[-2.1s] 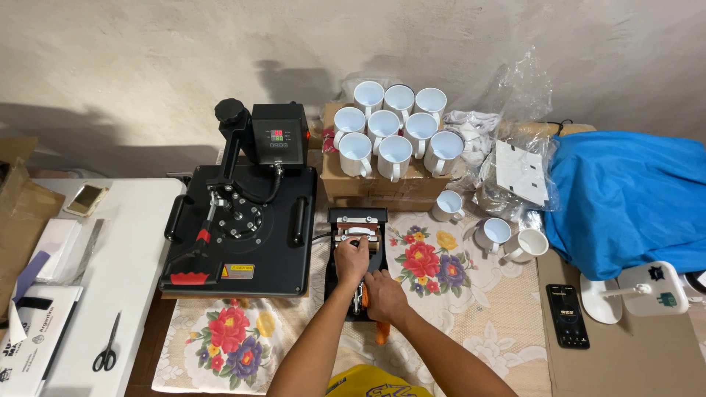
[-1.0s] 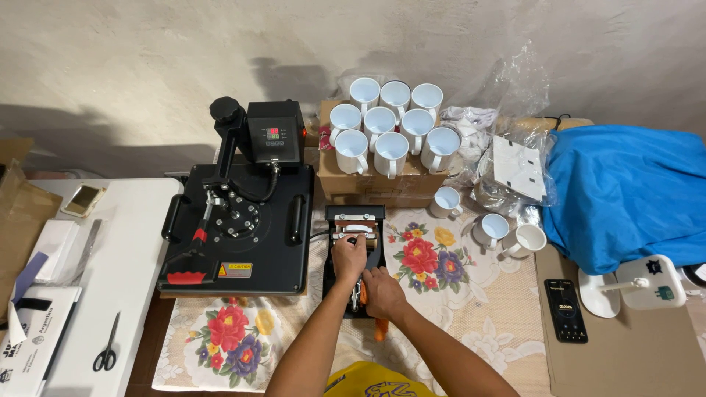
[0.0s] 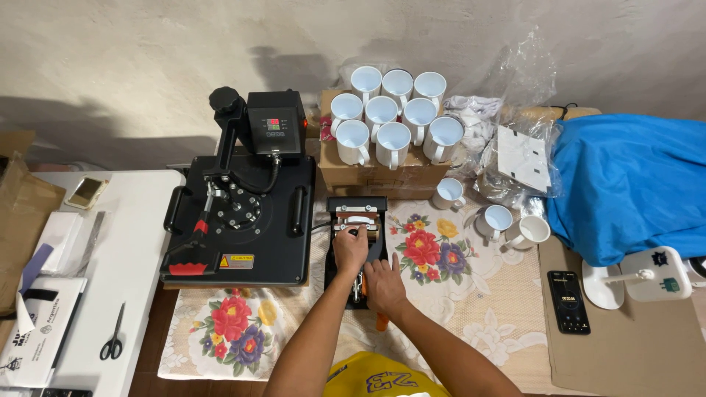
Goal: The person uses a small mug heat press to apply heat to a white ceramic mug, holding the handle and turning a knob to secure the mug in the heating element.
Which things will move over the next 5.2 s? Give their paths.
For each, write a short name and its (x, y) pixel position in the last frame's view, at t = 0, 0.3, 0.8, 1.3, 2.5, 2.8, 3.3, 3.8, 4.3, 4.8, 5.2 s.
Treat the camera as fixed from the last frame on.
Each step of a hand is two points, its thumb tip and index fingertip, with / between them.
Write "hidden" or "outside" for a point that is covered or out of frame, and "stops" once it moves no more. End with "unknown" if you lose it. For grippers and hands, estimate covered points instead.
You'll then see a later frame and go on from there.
left hand: (364, 227)/(362, 245) (371, 230)/(364, 243) (363, 224)/(366, 242) (368, 227)/(368, 232) (366, 227)/(368, 242) (367, 226)/(369, 239) (366, 227)/(368, 240) stops

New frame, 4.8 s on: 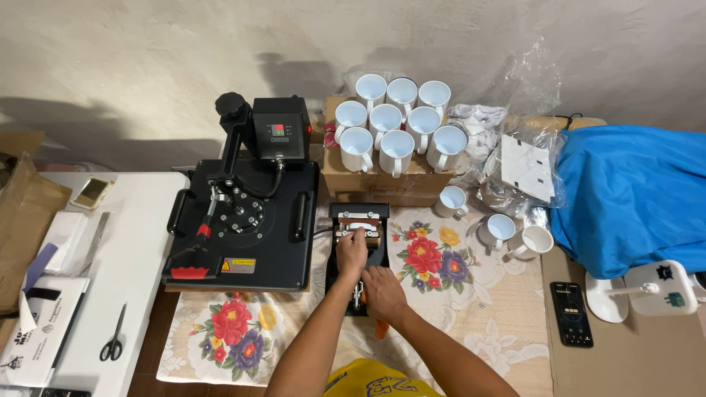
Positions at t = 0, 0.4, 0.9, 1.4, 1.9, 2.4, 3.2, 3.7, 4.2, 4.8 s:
left hand: (360, 228)/(367, 249) (364, 229)/(366, 247) (374, 235)/(361, 242) (371, 236)/(368, 246) (358, 235)/(366, 235) (367, 234)/(362, 250) (372, 229)/(370, 244) (366, 228)/(366, 247) stops

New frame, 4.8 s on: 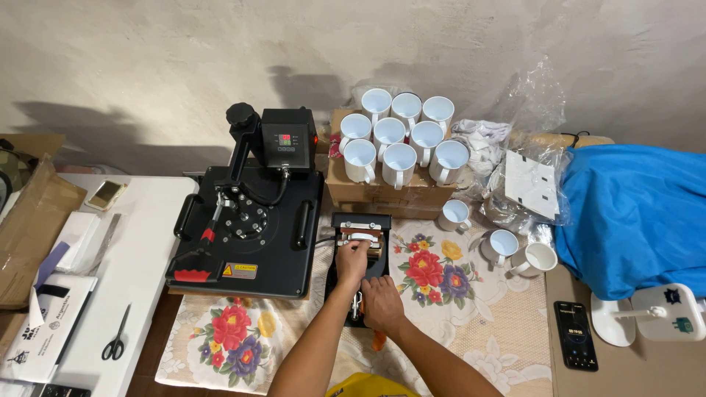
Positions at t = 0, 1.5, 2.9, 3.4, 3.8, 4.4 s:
black mug press lever handle: (355, 259) (358, 257) (370, 255) stops
right hand: (371, 310)/(366, 293) (372, 308)/(366, 289) (382, 307)/(377, 291) stops

